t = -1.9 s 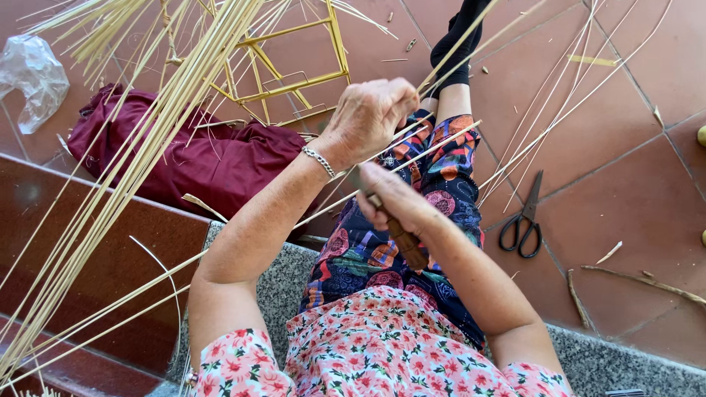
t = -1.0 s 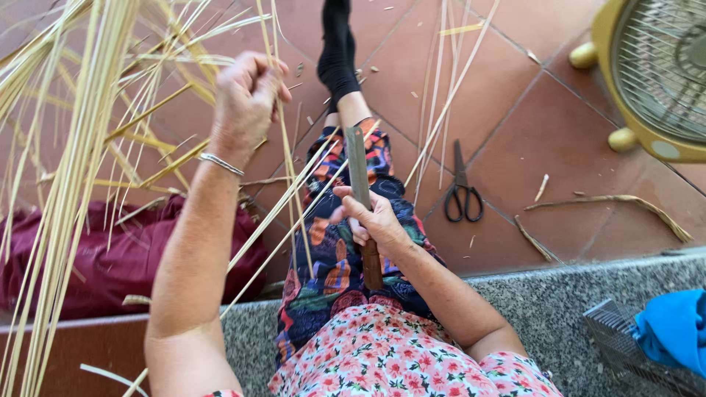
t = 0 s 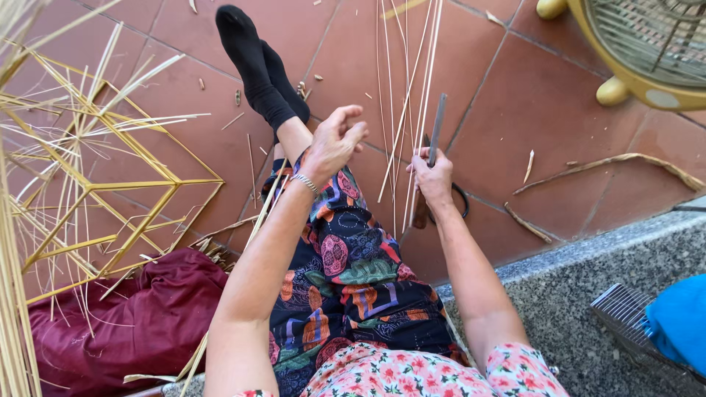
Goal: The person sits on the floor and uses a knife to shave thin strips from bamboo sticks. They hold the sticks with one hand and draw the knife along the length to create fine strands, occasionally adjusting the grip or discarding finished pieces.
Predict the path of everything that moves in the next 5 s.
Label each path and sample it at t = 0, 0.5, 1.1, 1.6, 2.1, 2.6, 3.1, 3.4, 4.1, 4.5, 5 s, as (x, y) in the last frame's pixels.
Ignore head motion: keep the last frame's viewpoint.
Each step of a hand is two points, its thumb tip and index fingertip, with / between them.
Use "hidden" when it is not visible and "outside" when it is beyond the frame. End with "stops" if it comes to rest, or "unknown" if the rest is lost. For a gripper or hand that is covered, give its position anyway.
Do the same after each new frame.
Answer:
wooden-handled knife: (430, 163) (413, 180) (414, 148) (394, 144) (372, 152) (410, 132) (398, 180) (349, 217) (423, 166) (357, 203) (269, 329)
thin bamboo strip: (428, 88) (406, 105) (392, 114) (360, 126) (338, 153) (388, 132) (382, 135) (363, 144) hidden hidden hidden
long bamboo stick: (263, 215) (263, 215) (263, 215) (263, 215) (263, 215) (263, 215) (207, 368) (211, 375) outside outside outside
left hand: (364, 124)/(361, 109) (323, 148)/(328, 142) (311, 177)/(317, 170) (369, 219)/(373, 209) (367, 242)/(376, 237) (293, 237)/(290, 229) (272, 239)/(271, 239) (269, 270)/(270, 267) (254, 363)/(260, 357) outside (151, 354)/(128, 339)
right hand: (415, 156)/(415, 153) (404, 155)/(410, 152) (397, 147)/(399, 148) (370, 152)/(370, 143) (343, 160)/(341, 151) (386, 135)/(389, 132) (378, 159)/(381, 162) (346, 199)/(329, 195) (412, 129)/(422, 148) (372, 187)/(342, 195) (268, 324)/(240, 298)

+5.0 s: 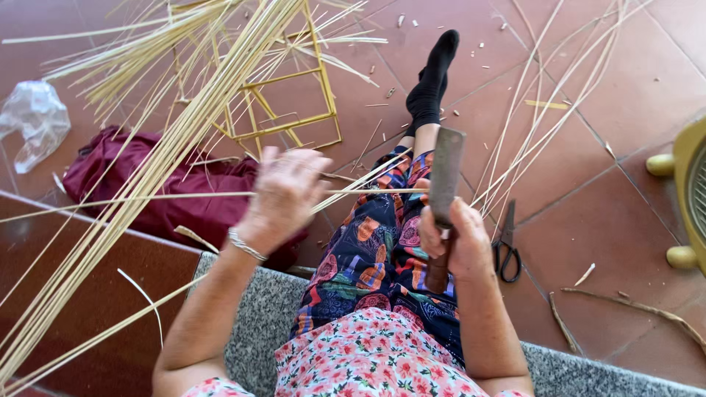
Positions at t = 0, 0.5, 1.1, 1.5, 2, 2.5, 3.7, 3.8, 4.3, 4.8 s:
wooden-handled knife: (442, 213) (443, 233) (433, 251) (429, 252) (426, 250) (427, 249) (424, 258) (420, 256) (456, 246) (442, 246)
long bamboo stick: (215, 195) (220, 203) (221, 201) (223, 200) (223, 201) (220, 201) (214, 193) (214, 193) (238, 206) (239, 219)
left hand: (326, 185)/(326, 163) (404, 207)/(401, 195) (403, 220)/(398, 214) (402, 221)/(398, 214) (404, 225)/(399, 217) (403, 228)/(397, 218) (402, 243)/(395, 234) (404, 244)/(397, 234) (382, 228)/(377, 227) (390, 235)/(381, 235)
right hand: (463, 201)/(424, 184) (466, 222)/(425, 191) (458, 241)/(411, 209) (453, 245)/(408, 211) (450, 246)/(408, 216) (456, 247)/(405, 215) (449, 260)/(404, 231) (447, 257)/(405, 231) (485, 246)/(408, 208) (470, 244)/(395, 223)

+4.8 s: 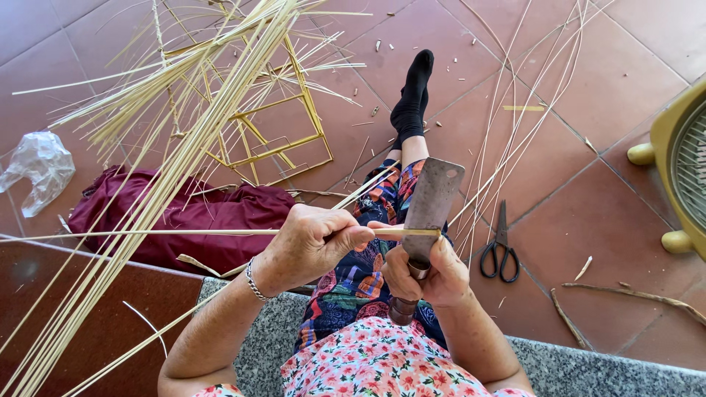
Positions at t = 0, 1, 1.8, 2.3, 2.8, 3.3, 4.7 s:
wooden-handled knife: (420, 243) (394, 244) (408, 229) (449, 205) (442, 200) (398, 231) (457, 165)
long bamboo stick: (221, 232) (279, 246) (352, 223) (339, 212) (336, 210) (355, 214) (361, 152)
left hand: (370, 236)/(363, 238) (375, 235)/(368, 228) (365, 227)/(355, 228) (338, 219)/(335, 217) (339, 218)/(338, 217) (361, 221)/(358, 218) (258, 261)/(263, 249)
right hand: (446, 237)/(375, 225) (414, 233)/(362, 216) (415, 212)/(371, 204) (472, 182)/(420, 174) (465, 176)/(407, 169) (406, 205)/(365, 210) (476, 137)/(450, 133)

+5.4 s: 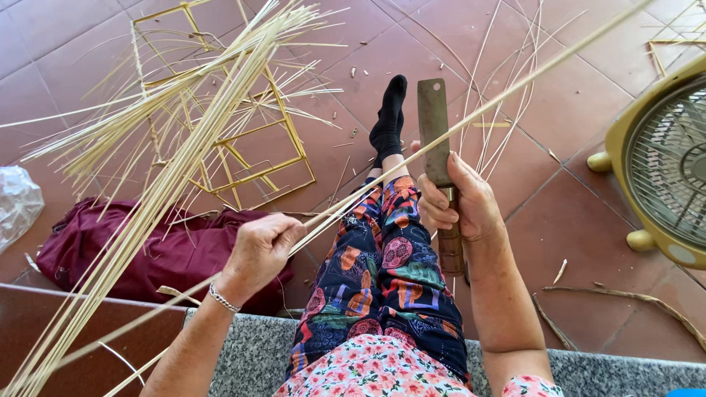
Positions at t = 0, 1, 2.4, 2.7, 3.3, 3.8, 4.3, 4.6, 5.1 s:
wooden-handled knife: (441, 179) (543, 167) (482, 178) (453, 173) (423, 170) (431, 167) (500, 192) (481, 213) (420, 231)
long bamboo stick: (364, 190) (387, 249) (345, 252) (334, 247) (317, 241) (330, 225) (286, 241) (271, 220) (381, 207)
yellow bamboo lantern frame: (221, 110) (221, 110) (221, 110) (194, 103) (145, 106) (215, 105) stops
left hand: (301, 230)/(301, 226) (310, 327)/(304, 318) (273, 168)/(271, 169) (252, 157)/(254, 160) (173, 164)/(159, 172) (269, 235)/(278, 233) (264, 250)/(265, 252) (221, 227)/(220, 226) (434, 215)/(437, 184)
right hand: (456, 154)/(415, 148) (563, 136)/(532, 127) (495, 157)/(468, 162) (464, 151)/(436, 153) (431, 149)/(405, 154) (440, 148)/(417, 151) (520, 167)/(491, 155) (497, 198)/(463, 188) (432, 211)/(415, 223)

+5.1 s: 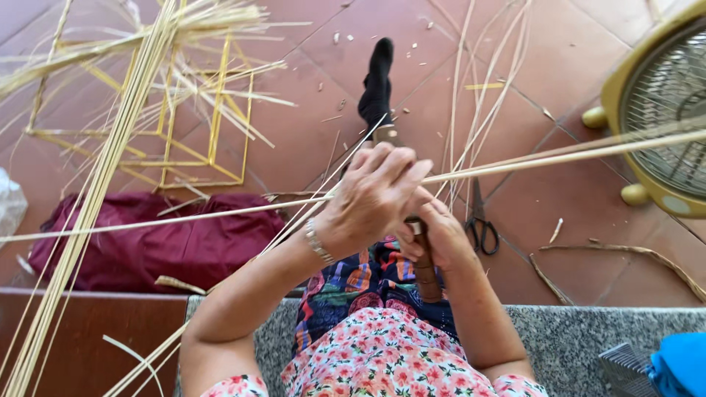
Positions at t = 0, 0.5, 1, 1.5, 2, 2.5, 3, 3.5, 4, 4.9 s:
wooden-handled knife: (408, 215) (407, 197) (428, 179) (386, 171) (354, 179) (370, 143) (376, 127) (303, 180) (347, 119) (357, 206)
long bamboo stick: (364, 193) (406, 151) (211, 13) (383, 34) (423, 105) (298, 46) (90, 56) (345, 13) (312, 110) (379, 125)
fine split bamboo strand: hidden (462, 136) (346, 156) (352, 145) (364, 139) (343, 126) (328, 123) (334, 137) (327, 102) hidden
left hand: (421, 200)/(423, 166) (433, 149)/(429, 145) (232, 21)/(255, 32) (391, 52)/(389, 53) (420, 105)/(401, 59) (311, 68)/(308, 71) (81, 45)/(114, 43) (358, 15)/(347, 18) (259, 122)/(258, 120) (321, 215)/(328, 226)
right hand: (419, 193)/(403, 207) (411, 169)/(395, 179) (437, 147)/(416, 152) (397, 141)/(379, 155) (350, 153)/(343, 165) (368, 115)/(348, 125) (374, 97)/(349, 107) (300, 163)/(296, 166) (339, 92)/(315, 107) (353, 179)/(333, 197)

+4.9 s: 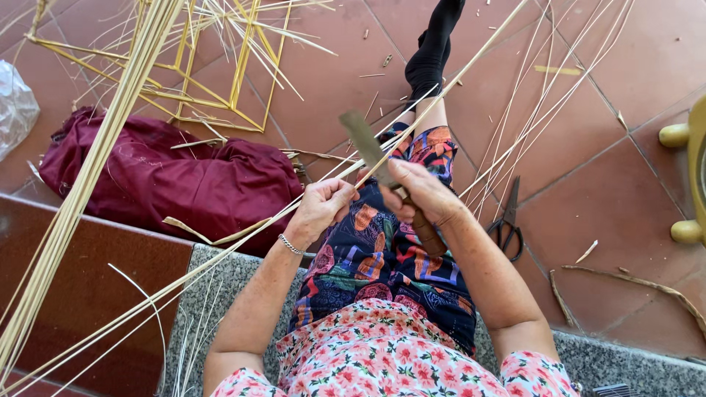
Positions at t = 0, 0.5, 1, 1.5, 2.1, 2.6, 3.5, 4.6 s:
wooden-handled knife: (393, 185) (411, 164) (377, 194) (384, 187) (385, 179) (370, 203) (341, 272) (412, 190)
long bamboo stick: (436, 99) (436, 101) (436, 96) (442, 96) (438, 102) (434, 106) (427, 86) (437, 126)
left hand: (350, 186)/(355, 198) (338, 199)/(338, 206) (352, 185)/(356, 193) (331, 205)/(334, 215) (330, 204)/(333, 215) (329, 181)/(311, 160) (367, 139)/(366, 138) (276, 215)/(280, 207)
right hand: (395, 155)/(369, 170) (409, 137)/(385, 150) (375, 170)/(358, 185) (382, 157)/(362, 174) (382, 156)/(361, 169) (363, 178)/(355, 193) (325, 260)/(325, 273) (424, 159)/(390, 159)

